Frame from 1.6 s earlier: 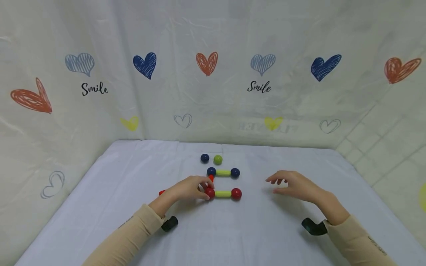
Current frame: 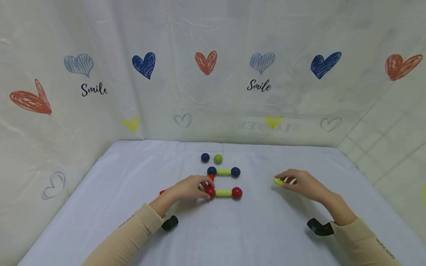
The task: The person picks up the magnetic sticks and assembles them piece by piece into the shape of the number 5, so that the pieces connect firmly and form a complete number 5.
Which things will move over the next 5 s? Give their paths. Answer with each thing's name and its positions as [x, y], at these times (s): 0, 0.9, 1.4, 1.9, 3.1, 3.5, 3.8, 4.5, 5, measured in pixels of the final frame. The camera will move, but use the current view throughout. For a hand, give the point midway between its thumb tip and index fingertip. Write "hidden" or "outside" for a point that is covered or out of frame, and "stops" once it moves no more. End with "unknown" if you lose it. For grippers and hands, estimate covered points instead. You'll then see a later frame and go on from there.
lime green magnetic stick: [282, 183] [254, 192] [244, 199] [241, 203] stops
left hand: [218, 194] [217, 194] [218, 192] [218, 190] [218, 190] [217, 182] [212, 165] [210, 155] [211, 155]
right hand: [285, 184] [257, 189] [249, 196] [246, 198] [246, 193] stops

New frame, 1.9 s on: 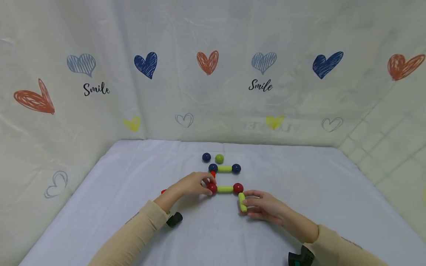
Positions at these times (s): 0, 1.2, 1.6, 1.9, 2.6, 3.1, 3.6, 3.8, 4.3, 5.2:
dark blue magnetic ball: [206, 157] [206, 157] [206, 157] [206, 157] [206, 157] [207, 158] [207, 157] [207, 156] [206, 154] [222, 175]
left hand: [219, 190] [219, 190] [218, 182] [214, 165] [212, 155] [212, 155] [215, 157] [214, 156] [213, 156] [230, 177]

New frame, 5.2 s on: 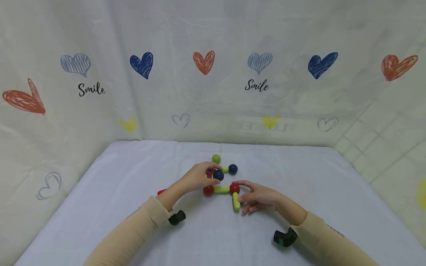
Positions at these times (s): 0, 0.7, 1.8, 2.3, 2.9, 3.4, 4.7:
dark blue magnetic ball: [218, 175] [225, 196] [233, 214] stops
left hand: [227, 177] [234, 199] [242, 217] [243, 219] [244, 217] [244, 216] [180, 188]

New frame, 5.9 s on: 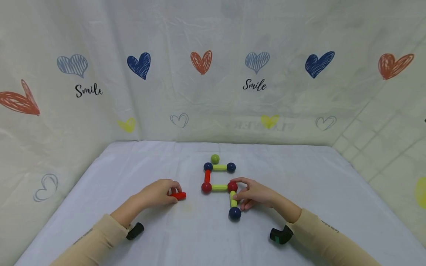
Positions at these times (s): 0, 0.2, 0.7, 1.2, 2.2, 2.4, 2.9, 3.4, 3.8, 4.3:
red magnetic stick: [178, 196] [183, 200] [191, 202] [200, 207] [219, 214] stops
left hand: [184, 200] [189, 203] [198, 206] [207, 210] [226, 218] [228, 219] [225, 218] stops
right hand: [238, 190] [238, 190] [242, 190] [240, 210] [240, 213] stops

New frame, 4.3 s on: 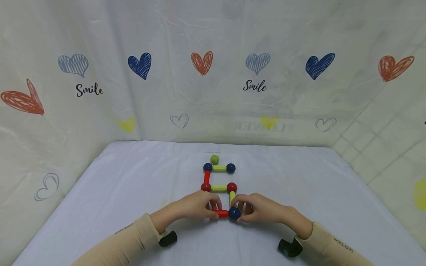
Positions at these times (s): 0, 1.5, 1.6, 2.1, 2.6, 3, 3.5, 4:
lime green magnetic ball: [214, 160] [214, 160] [214, 160] [215, 159] [207, 154] [197, 167] [197, 194] [203, 207]
left hand: [225, 217] [222, 158] [222, 158] [222, 160] [215, 156] [205, 169] [205, 196] [210, 210]

